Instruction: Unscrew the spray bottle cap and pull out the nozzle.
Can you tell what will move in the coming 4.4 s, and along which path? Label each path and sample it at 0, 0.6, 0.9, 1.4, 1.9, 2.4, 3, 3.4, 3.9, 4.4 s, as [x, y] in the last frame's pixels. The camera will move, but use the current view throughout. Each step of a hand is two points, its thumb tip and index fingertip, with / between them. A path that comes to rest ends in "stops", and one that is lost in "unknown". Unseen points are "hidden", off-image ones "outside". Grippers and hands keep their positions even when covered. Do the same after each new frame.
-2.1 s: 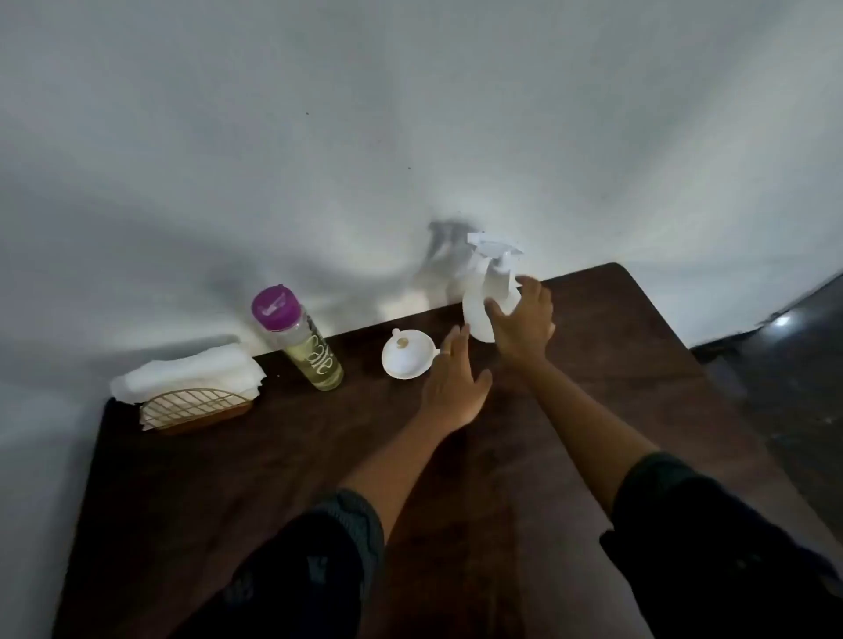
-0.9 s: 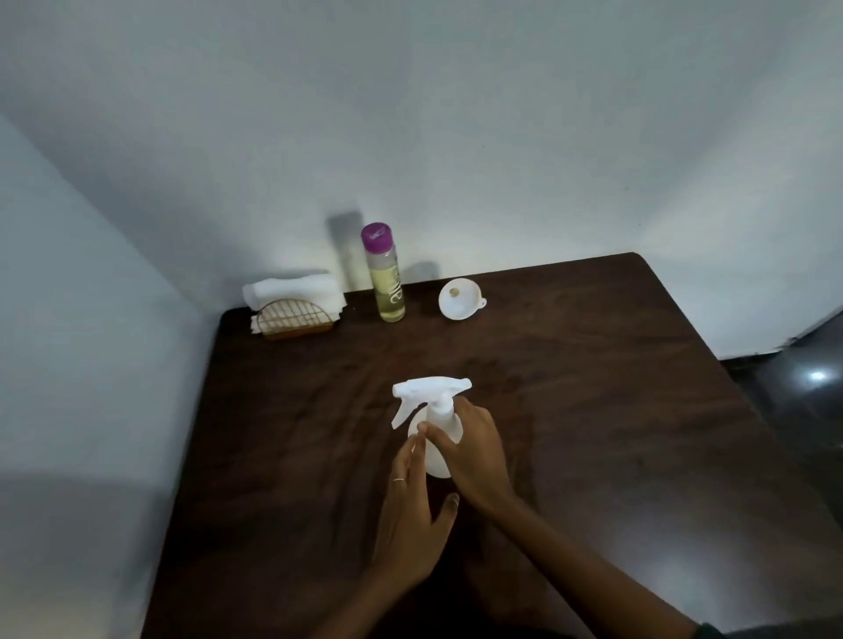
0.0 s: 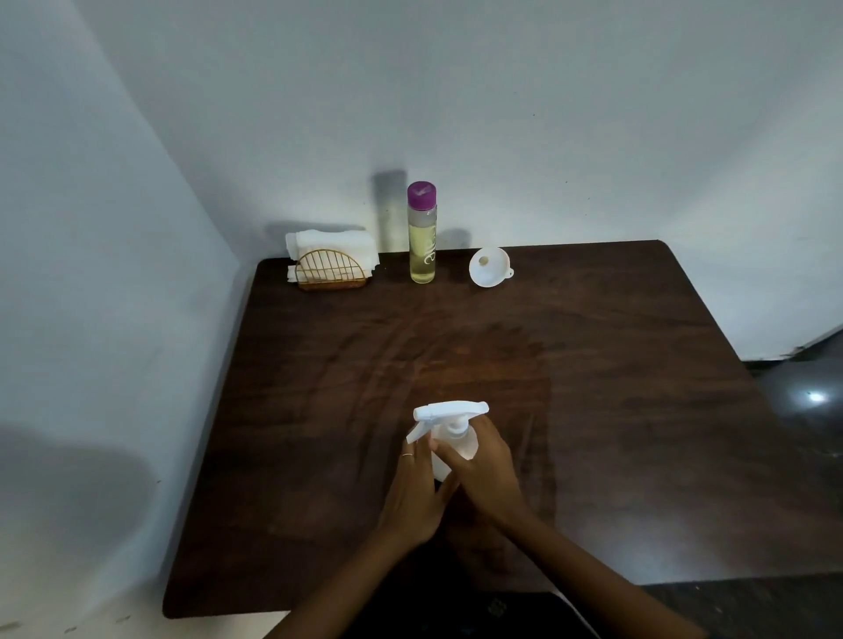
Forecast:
white spray bottle body: [452, 456] [457, 447] [455, 443] [453, 443] [452, 442] [452, 442] [454, 441] stops
white trigger nozzle with tube: [450, 415] [456, 412] [461, 414] [465, 413] [466, 412] [466, 414] [467, 404] [468, 365] [466, 326] [492, 294]
right hand: [430, 438]/[445, 418] [450, 424]/[455, 413] [443, 431]/[451, 402] [452, 434]/[447, 402] [458, 428]/[449, 405] [455, 429]/[448, 407] [449, 415]/[448, 399] [460, 386]/[455, 366] [458, 354]/[462, 315] [483, 324]/[503, 278]

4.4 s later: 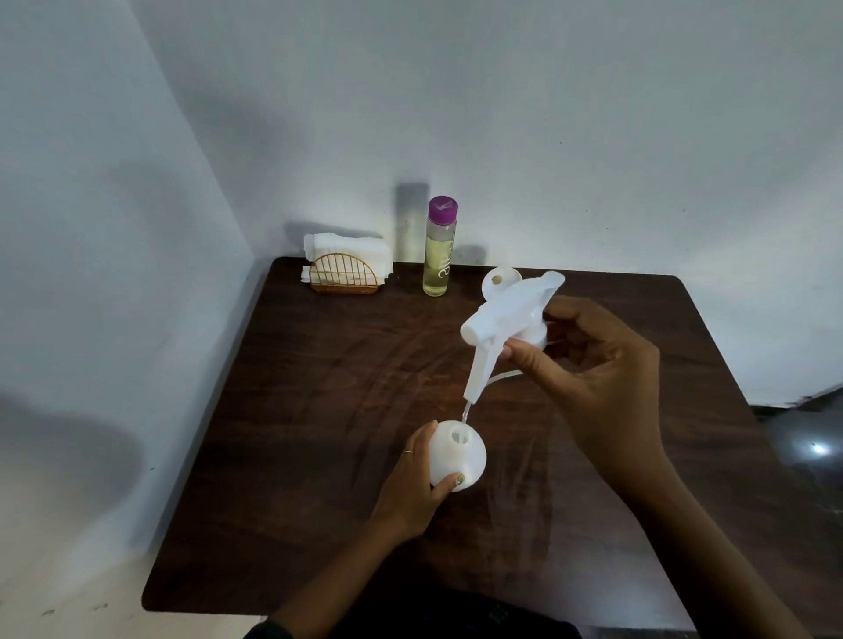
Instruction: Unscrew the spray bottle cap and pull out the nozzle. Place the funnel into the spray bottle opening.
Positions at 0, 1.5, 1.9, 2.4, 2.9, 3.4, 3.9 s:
white trigger nozzle with tube: [510, 316] [508, 418] stops
white plastic funnel: [501, 282] [501, 282] [501, 282] [501, 282] [503, 283] [485, 300] [481, 364]
left hand: [464, 472]/[437, 420] [463, 472]/[436, 418] [433, 414]/[424, 378] [492, 303]/[471, 284] [491, 292]/[481, 276] [472, 302]/[462, 284] [434, 389]/[452, 372]
right hand: [501, 345]/[524, 301] [505, 423]/[520, 434] [554, 391]/[548, 397] [518, 308]/[534, 293] [509, 297]/[520, 280] [507, 305]/[508, 287] [511, 349]/[507, 322]

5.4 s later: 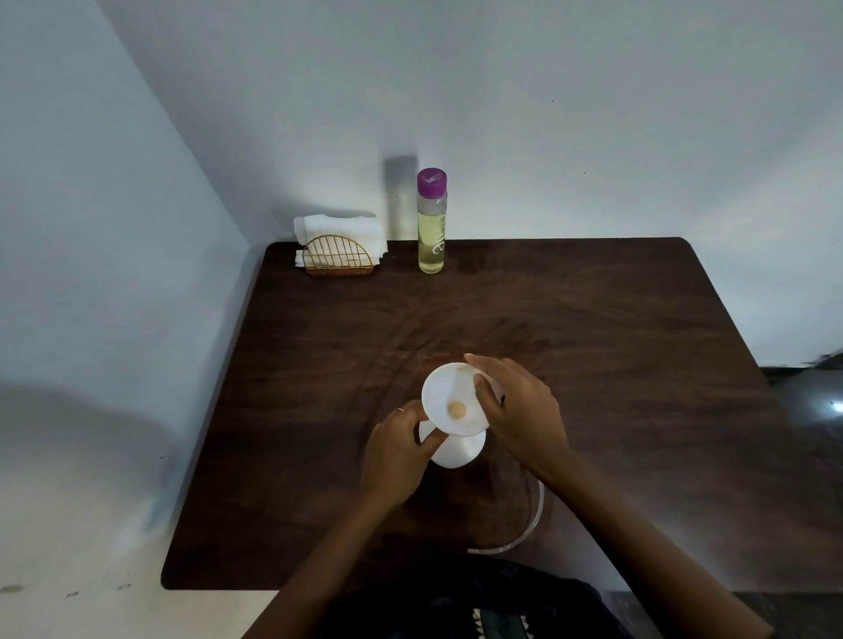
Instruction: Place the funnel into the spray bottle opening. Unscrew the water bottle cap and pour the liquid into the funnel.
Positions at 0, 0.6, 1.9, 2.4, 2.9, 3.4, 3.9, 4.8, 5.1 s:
clear water bottle: [432, 233] [432, 233] [424, 234] [399, 184] [359, 108] [362, 103] [360, 111] stops
purple bottle cap: [432, 183] [432, 183] [428, 171] [393, 53] outside outside outside outside outside
left hand: [447, 424]/[431, 402] [409, 389]/[403, 357] [450, 245]/[427, 238] [427, 195]/[410, 178] [406, 118]/[384, 103] [405, 120]/[388, 107] [402, 129]/[384, 110] [402, 128]/[383, 111] [405, 129]/[385, 120]
right hand: [479, 373]/[470, 349] [498, 308]/[489, 300] [401, 226]/[429, 208] [363, 128]/[394, 79] outside outside outside outside outside

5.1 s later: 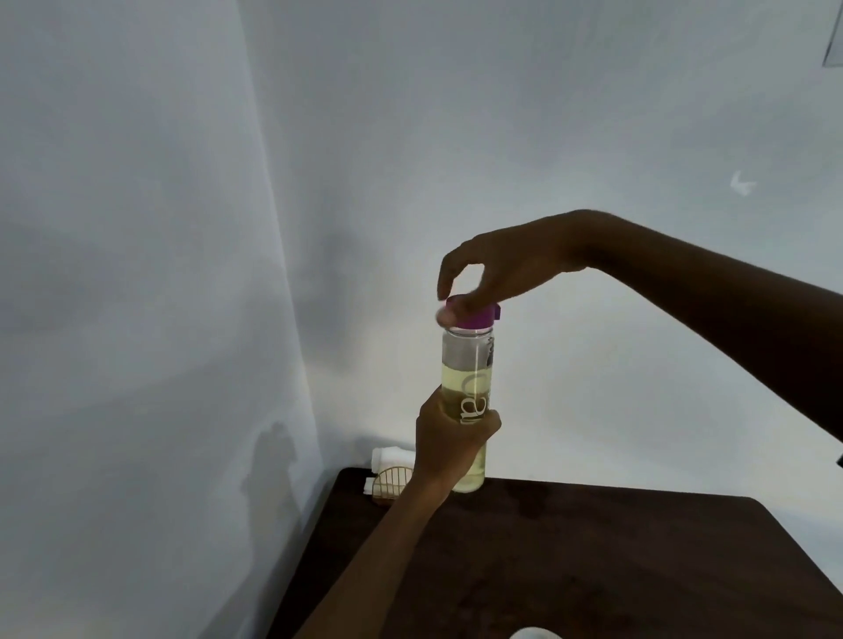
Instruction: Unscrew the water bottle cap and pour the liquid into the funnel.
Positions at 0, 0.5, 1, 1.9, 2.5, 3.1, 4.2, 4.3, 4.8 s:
clear water bottle: [466, 403] [478, 415] [477, 436] [488, 454] [509, 463] [545, 484] outside outside outside
purple bottle cap: [472, 312] [483, 322] [540, 328] outside stops
left hand: [494, 417]/[480, 410] [508, 428]/[491, 417] [509, 454]/[492, 440] [519, 479]/[503, 467] [544, 488]/[524, 461] [567, 564]/[539, 496] [507, 631]/[512, 635] [507, 631]/[512, 632] [509, 632]/[511, 624]
right hand: [440, 317]/[444, 307] [457, 341]/[460, 323] [534, 335]/[524, 301] outside [504, 464]/[520, 410] [511, 484]/[514, 465] outside/[586, 627] outside/[584, 623] outside/[580, 617]

